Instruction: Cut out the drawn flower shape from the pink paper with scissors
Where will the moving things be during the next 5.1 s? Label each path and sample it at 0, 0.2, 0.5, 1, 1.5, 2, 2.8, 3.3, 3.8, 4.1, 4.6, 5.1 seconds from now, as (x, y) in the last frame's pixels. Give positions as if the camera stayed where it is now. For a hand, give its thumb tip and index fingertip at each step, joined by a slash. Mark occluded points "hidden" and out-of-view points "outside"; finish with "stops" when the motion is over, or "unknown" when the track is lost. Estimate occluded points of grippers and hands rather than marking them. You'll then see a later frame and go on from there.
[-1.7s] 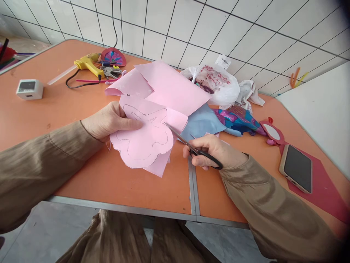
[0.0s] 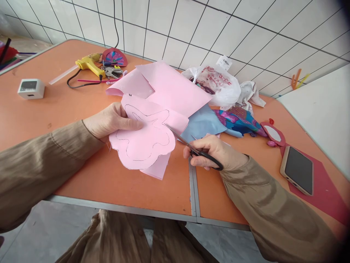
black-handled scissors: (192, 149) (192, 149) (193, 149) (192, 150) (192, 152) (195, 151) (213, 95) (192, 104) (183, 108) (200, 94) (278, 60) (201, 101)
pink paper with drawn flower: (145, 135) (145, 135) (145, 135) (144, 137) (143, 137) (143, 134) (151, 124) (152, 139) (152, 146) (147, 137) (146, 113) (155, 115)
left hand: (146, 125)/(149, 120) (146, 125)/(149, 120) (145, 125)/(149, 122) (145, 126)/(148, 123) (145, 127)/(149, 124) (144, 124)/(146, 121) (151, 115)/(153, 114) (131, 92)/(149, 115) (156, 134)/(152, 136) (146, 117)/(145, 120) (139, 96)/(136, 101) (146, 100)/(140, 109)
right hand: (185, 163)/(186, 159) (185, 164)/(186, 159) (186, 163)/(186, 160) (186, 164)/(187, 161) (186, 166)/(187, 163) (197, 170)/(191, 163) (190, 105)/(189, 97) (177, 122)/(174, 111) (168, 127)/(165, 115) (179, 104)/(180, 98) (245, 73)/(221, 80) (177, 117)/(181, 102)

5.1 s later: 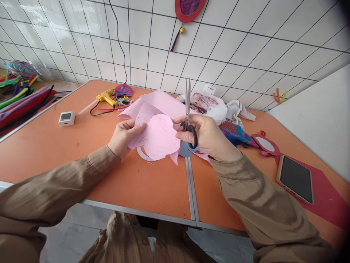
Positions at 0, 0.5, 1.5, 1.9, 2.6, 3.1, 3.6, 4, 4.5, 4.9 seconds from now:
black-handled scissors: (187, 124) (182, 127) (181, 127) (183, 126) (180, 135) (179, 139) (181, 139) (181, 140) (183, 148) (183, 144)
pink paper with drawn flower: (156, 134) (156, 137) (153, 133) (150, 130) (146, 127) (149, 132) (150, 135) (152, 138) (154, 143) (150, 147)
left hand: (150, 125)/(146, 131) (150, 126)/(149, 132) (149, 127)/(149, 121) (144, 124)/(144, 121) (140, 121)/(140, 110) (144, 125)/(148, 120) (147, 128)/(147, 125) (149, 131)/(153, 127) (152, 136)/(159, 132) (150, 139)/(152, 136)
right hand: (171, 136)/(174, 125) (171, 141)/(172, 128) (166, 138)/(170, 130) (187, 132)/(172, 136) (186, 138)/(172, 147) (188, 142)/(171, 150) (193, 135)/(170, 149) (185, 143)/(169, 149) (180, 155)/(170, 161) (188, 156)/(175, 155)

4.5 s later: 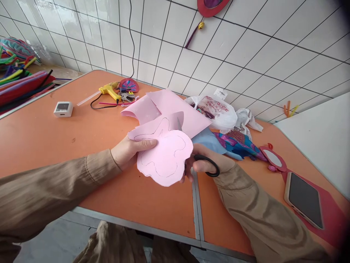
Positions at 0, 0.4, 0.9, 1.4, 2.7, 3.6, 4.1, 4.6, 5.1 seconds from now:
pink paper with drawn flower: (162, 148) (157, 153) (155, 154) (154, 157) (155, 155) (154, 154) (153, 154) (153, 156) (153, 158)
left hand: (162, 140)/(168, 135) (159, 143)/(160, 139) (158, 145)/(158, 141) (156, 148)/(159, 143) (159, 146)/(160, 141) (157, 144)/(159, 141) (158, 144)/(159, 141) (157, 145)/(160, 142) (156, 148)/(159, 145)
right hand: (195, 167)/(178, 170) (203, 169)/(183, 163) (201, 179)/(182, 167) (195, 182)/(186, 171) (195, 180)/(191, 170) (196, 181)/(184, 167) (195, 181)/(184, 168) (193, 180)/(189, 169) (194, 182)/(185, 169)

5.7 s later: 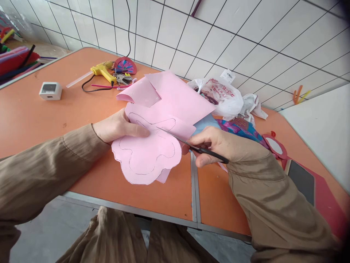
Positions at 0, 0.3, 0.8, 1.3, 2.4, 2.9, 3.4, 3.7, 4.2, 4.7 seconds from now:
black-handled scissors: (194, 148) (194, 148) (194, 149) (194, 149) (216, 117) (206, 114) (201, 115) (202, 115) (211, 112) (209, 111)
pink paper with drawn flower: (149, 144) (149, 144) (149, 145) (149, 145) (156, 139) (162, 145) (163, 145) (161, 146) (166, 135) (165, 135)
left hand: (152, 134)/(156, 129) (151, 134)/(155, 130) (152, 135)/(156, 130) (153, 135)/(155, 132) (155, 129)/(159, 123) (159, 133)/(164, 126) (159, 133)/(157, 130) (158, 134)/(155, 132) (159, 135)/(163, 128) (164, 132)/(155, 140)
right hand: (192, 167)/(186, 157) (193, 169)/(186, 158) (195, 170)/(187, 158) (205, 176)/(187, 161) (227, 149)/(191, 121) (187, 132)/(185, 121) (184, 132)/(181, 121) (183, 132)/(179, 118) (193, 124)/(189, 109) (190, 122)/(189, 108)

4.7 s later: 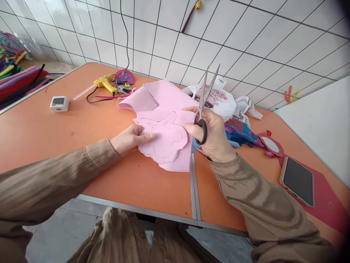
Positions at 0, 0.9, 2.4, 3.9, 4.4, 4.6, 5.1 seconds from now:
black-handled scissors: (200, 115) (224, 103) (191, 121) (184, 124) (164, 167) (163, 169) (158, 164)
pink paper with drawn flower: (163, 138) (156, 132) (155, 137) (152, 127) (141, 113) (147, 115) (166, 105)
left hand: (162, 136)/(154, 144) (155, 123)/(149, 136) (157, 129)/(156, 130) (148, 118)/(146, 115) (135, 106)/(137, 105) (144, 111)/(146, 109) (163, 97)/(160, 95)
right hand: (184, 126)/(183, 113) (196, 116)/(197, 108) (177, 131)/(175, 121) (170, 131)/(174, 129) (173, 175)/(166, 165) (173, 176)/(165, 165) (182, 144)/(180, 151)

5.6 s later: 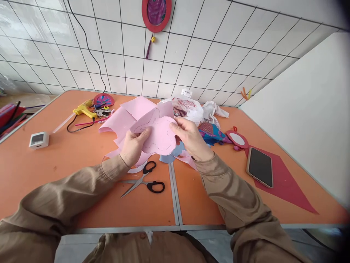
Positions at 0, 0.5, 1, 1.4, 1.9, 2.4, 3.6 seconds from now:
pink paper with drawn flower: (156, 132) (155, 131) (157, 131) (159, 123) (161, 121) (157, 132) (156, 137)
left hand: (152, 127)/(154, 125) (149, 123)/(152, 127) (153, 127)/(155, 135) (146, 122)/(155, 139) (163, 146)/(160, 149) (152, 130)/(152, 145) (156, 131)/(159, 134)
right hand: (167, 122)/(170, 130) (166, 127)/(172, 134) (162, 129)/(166, 136) (169, 124)/(176, 133) (171, 123)/(179, 133) (167, 129)/(167, 129) (169, 128)/(166, 126)

